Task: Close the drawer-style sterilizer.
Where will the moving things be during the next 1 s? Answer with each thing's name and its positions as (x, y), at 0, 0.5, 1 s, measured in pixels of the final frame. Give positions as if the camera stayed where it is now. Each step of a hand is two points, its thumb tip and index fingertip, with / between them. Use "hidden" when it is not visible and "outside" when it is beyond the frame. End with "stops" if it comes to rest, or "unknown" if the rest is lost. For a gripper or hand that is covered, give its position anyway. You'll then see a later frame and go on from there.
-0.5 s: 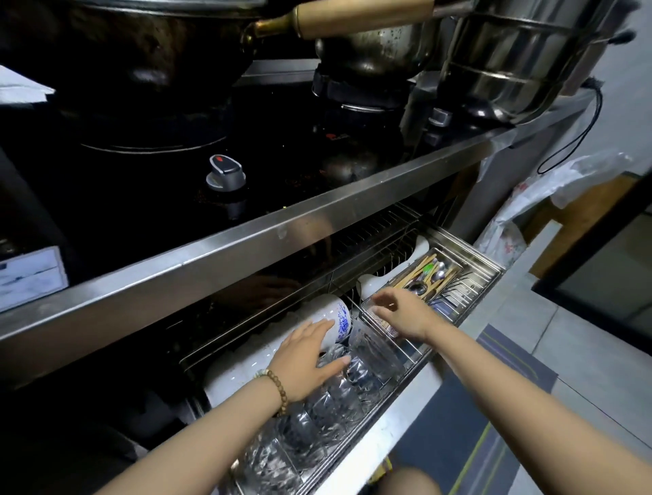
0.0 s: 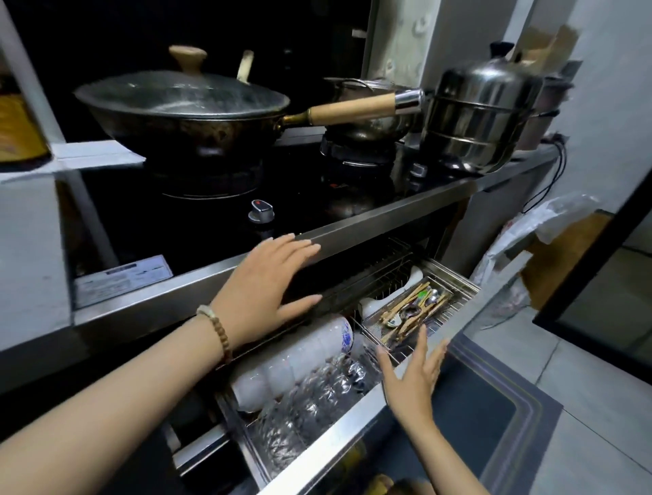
stainless steel sterilizer drawer: (362, 369) (343, 357) (325, 313)
left hand: (323, 296)/(319, 243) (285, 291)/(277, 234) (288, 297)/(279, 235)
right hand: (375, 348)/(420, 322) (352, 323)/(389, 301) (323, 289)/(352, 267)

